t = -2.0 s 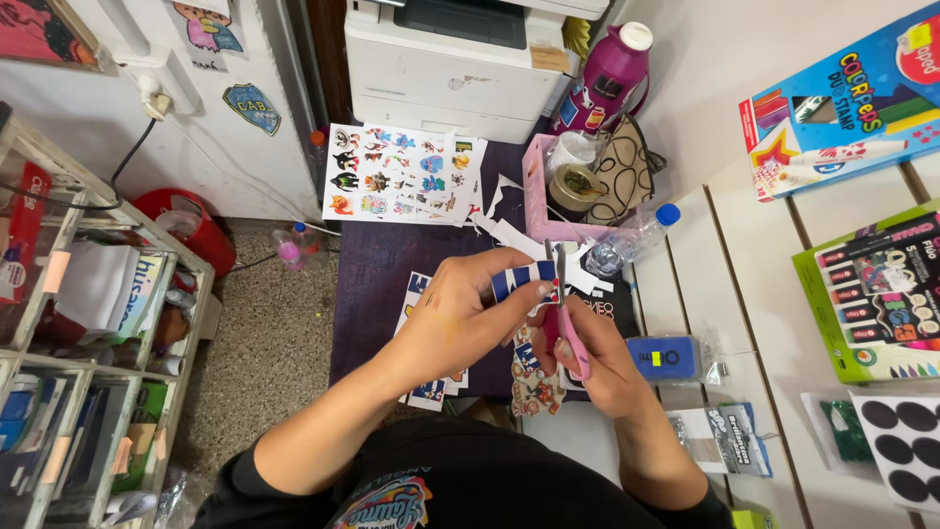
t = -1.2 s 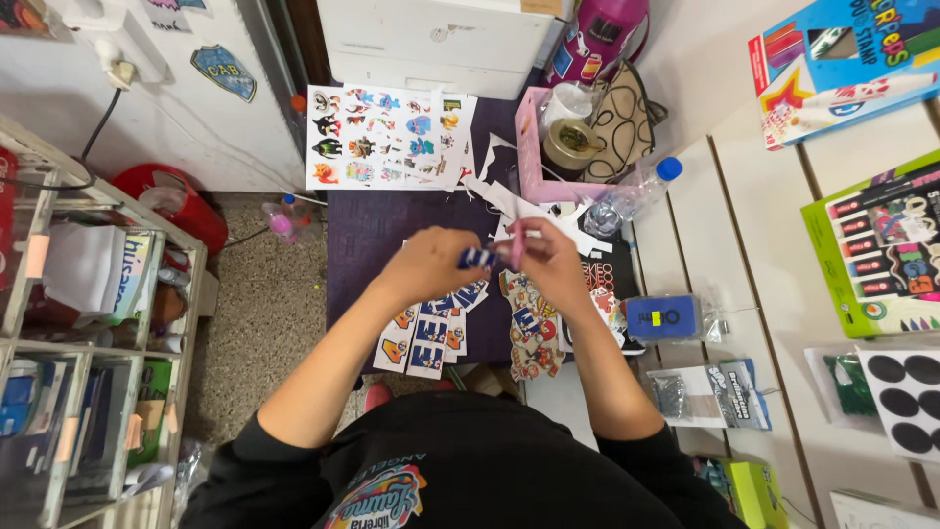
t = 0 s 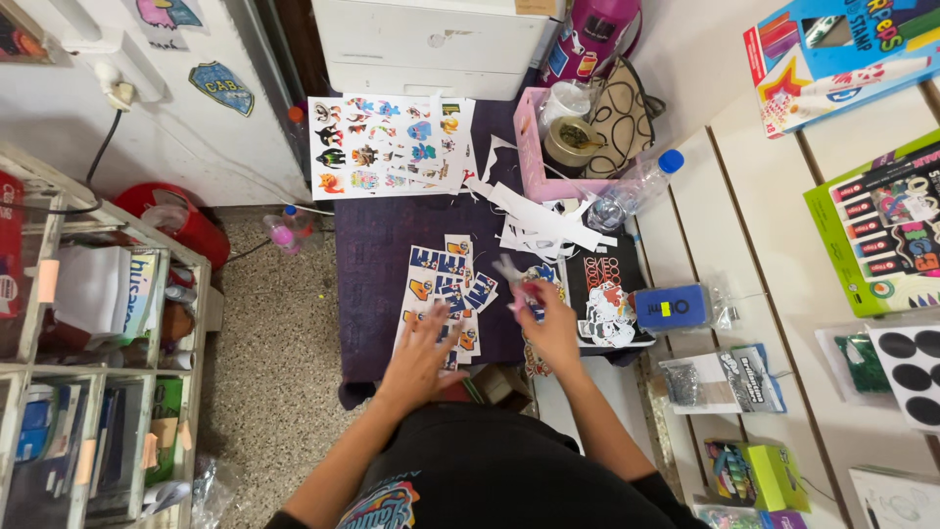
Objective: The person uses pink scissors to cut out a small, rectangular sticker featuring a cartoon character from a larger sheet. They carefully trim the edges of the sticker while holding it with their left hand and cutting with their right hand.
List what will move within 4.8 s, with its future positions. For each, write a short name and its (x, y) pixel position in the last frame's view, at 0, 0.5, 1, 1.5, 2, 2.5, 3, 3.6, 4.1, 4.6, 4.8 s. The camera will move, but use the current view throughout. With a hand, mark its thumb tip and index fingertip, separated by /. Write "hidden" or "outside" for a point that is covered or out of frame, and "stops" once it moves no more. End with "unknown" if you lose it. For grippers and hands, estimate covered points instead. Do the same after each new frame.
pink scissors: (519, 291) (476, 307) (484, 300) (512, 272) (484, 271) (490, 258) (534, 234) (569, 266) (558, 298) stops
small blue and white cartoon sticker: (480, 291) (467, 297) (477, 284) (476, 266) (433, 282) (426, 250) (487, 230) (478, 245) (519, 241) stops
left hand: (474, 372)/(467, 322) (470, 372)/(466, 329) (463, 351)/(461, 313) (486, 291)/(475, 244) (438, 295)/(441, 267) (414, 256)/(429, 228) (482, 232)/(490, 219) (508, 259)/(508, 252) (547, 264)/(542, 258) (545, 263)/(543, 271) (548, 263)/(545, 273)
right hand: (514, 307)/(522, 281) (470, 314)/(480, 289) (474, 302)/(495, 279) (491, 275)/(502, 264) (464, 285)/(479, 273) (472, 267)/(476, 255) (503, 251)/(520, 222) (552, 295)/(532, 259) (556, 334)/(521, 303) (556, 327)/(529, 310) (554, 322)/(526, 313)

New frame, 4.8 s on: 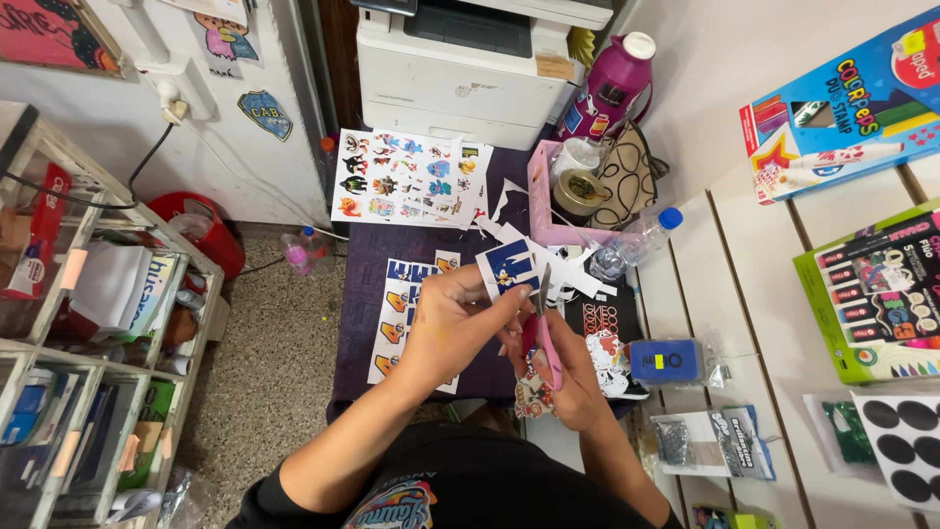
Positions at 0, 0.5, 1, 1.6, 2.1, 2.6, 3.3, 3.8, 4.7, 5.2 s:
small blue and white cartoon sticker: (508, 270) (509, 271) (511, 265) (520, 276) (519, 290) (525, 293) stops
left hand: (534, 292)/(532, 302) (532, 293)/(532, 300) (535, 286)/(530, 293) (527, 298)/(519, 326) (518, 313)/(505, 342) (528, 321)/(517, 347) (525, 292)/(524, 311) (514, 286)/(512, 303) (526, 270)/(529, 267) (528, 274)/(531, 272)
right hand: (537, 351)/(512, 341) (536, 352)/(512, 346) (531, 346)/(512, 337) (541, 355)/(515, 339) (543, 372)/(514, 354) (549, 369)/(510, 347) (551, 360)/(514, 345) (545, 349)/(511, 339) stops

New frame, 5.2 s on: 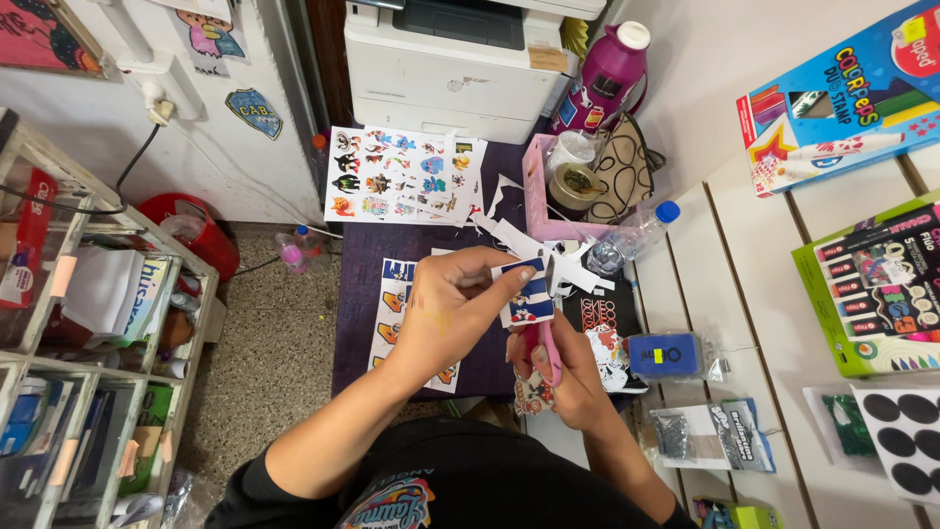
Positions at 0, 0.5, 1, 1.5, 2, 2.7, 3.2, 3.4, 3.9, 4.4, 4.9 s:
pink scissors: (545, 325) (550, 328) (562, 327) (563, 306) (551, 241) (572, 257) (559, 321) (555, 337) stops
small blue and white cartoon sticker: (524, 292) (528, 297) (536, 299) (537, 282) (534, 202) (523, 260) (493, 275) (502, 285) (504, 286) (505, 292) (511, 297)
left hand: (522, 275)/(525, 273) (526, 278)/(529, 274) (537, 280)/(544, 278) (535, 267)/(542, 262) (537, 215)/(531, 218) (515, 272)/(513, 239) (521, 287)/(518, 305) (530, 296)/(524, 317) (528, 293)/(521, 321) (524, 298)/(517, 326) (523, 306)/(521, 336)
right hand: (537, 347)/(510, 336) (540, 345)/(515, 339) (557, 353)/(533, 340) (556, 331)/(533, 326) (542, 243)/(531, 239) (540, 260)/(566, 243) (544, 365)/(536, 323) (548, 385)/(530, 344) (546, 376)/(527, 343) stops

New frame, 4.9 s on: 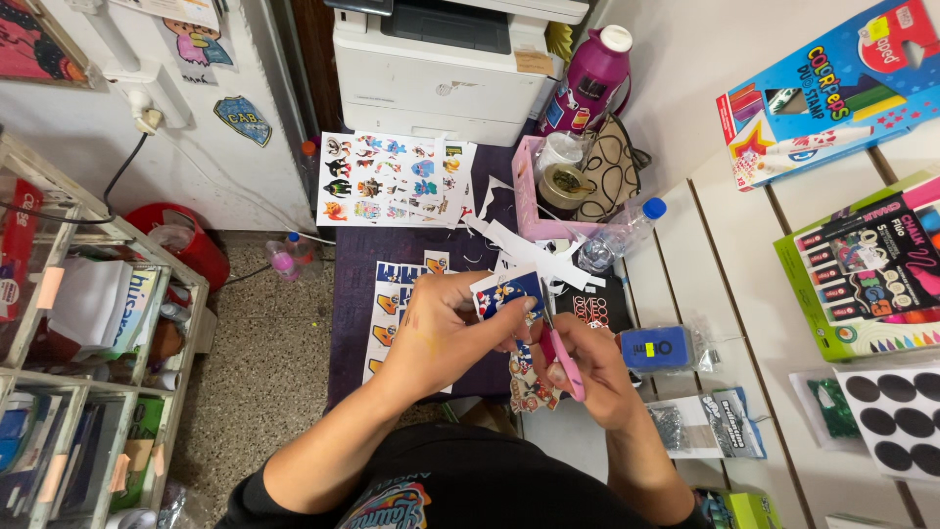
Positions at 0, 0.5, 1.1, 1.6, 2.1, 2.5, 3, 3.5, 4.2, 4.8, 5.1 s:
pink scissors: (551, 332) (553, 328) (555, 311) (563, 285) (538, 295) (550, 316) (552, 327) (551, 341) stops
small blue and white cartoon sticker: (508, 294) (515, 293) (519, 271) (533, 248) (502, 242) (509, 261) (505, 283) (506, 285) (511, 291) (514, 299) (516, 299)
left hand: (520, 302)/(519, 331) (527, 303)/(527, 331) (535, 282)/(532, 305) (547, 260)/(540, 278) (521, 257)/(514, 274) (524, 277)/(517, 308) (520, 303)/(509, 329) (511, 312)/(497, 333) (512, 319)/(496, 339) (507, 292)/(505, 309) (505, 288)/(506, 304)
right hand: (549, 369)/(526, 345) (547, 363)/(523, 347) (545, 339)/(533, 339) (555, 308)/(538, 301) (529, 321)/(509, 308) (543, 348)/(515, 323) (547, 362)/(521, 338) (552, 382)/(534, 370) (545, 379)/(522, 367) (548, 370)/(523, 351) (546, 370)/(522, 354)

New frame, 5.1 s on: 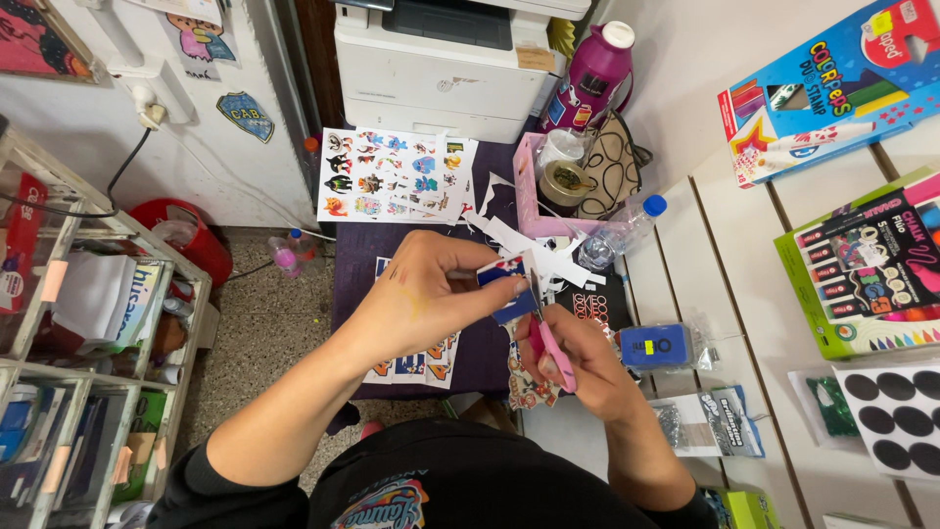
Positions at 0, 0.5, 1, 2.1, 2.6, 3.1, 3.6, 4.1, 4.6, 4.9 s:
small blue and white cartoon sticker: (508, 289) (508, 290) (516, 291) (506, 283) (511, 290) (504, 268) (506, 276) (513, 282) (517, 288) (520, 292)
left hand: (498, 278)/(499, 294) (514, 289)/(518, 297) (530, 289)/(517, 323) (512, 274)/(509, 300) (507, 281)/(501, 305) (508, 264)/(510, 274) (502, 271)/(505, 282) (511, 280)/(512, 295) (527, 285)/(513, 314) (520, 285)/(497, 321)
right hand: (538, 361)/(516, 345) (537, 359)/(513, 346) (548, 352)/(513, 344) (541, 343)/(515, 337) (547, 347)/(518, 339) (535, 345)/(509, 328) (536, 349)/(513, 337) (535, 349)/(512, 342) (551, 352)/(509, 339) (556, 353)/(510, 339)

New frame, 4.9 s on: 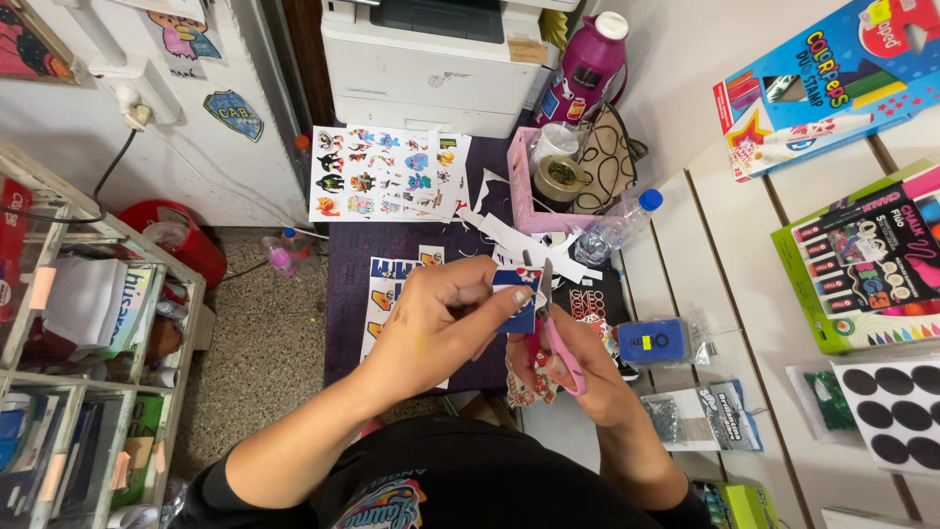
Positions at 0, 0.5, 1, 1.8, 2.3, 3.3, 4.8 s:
pink scissors: (545, 323) (546, 317) (552, 305) (547, 314) (561, 334) (559, 336) (549, 343)
small blue and white cartoon sticker: (514, 298) (520, 290) (527, 277) (499, 260) (511, 288) (512, 294) (499, 305)
left hand: (514, 291)/(492, 328) (521, 286)/(509, 320) (524, 269)/(516, 294) (518, 267)/(524, 262) (544, 296)/(533, 283) (527, 294)/(531, 292) (494, 295)/(499, 291)
right hand: (552, 360)/(505, 345) (543, 348)/(505, 329) (543, 332)/(516, 322) (534, 348)/(515, 331) (560, 373)/(520, 340) (552, 375)/(524, 351) (545, 381)/(526, 369)

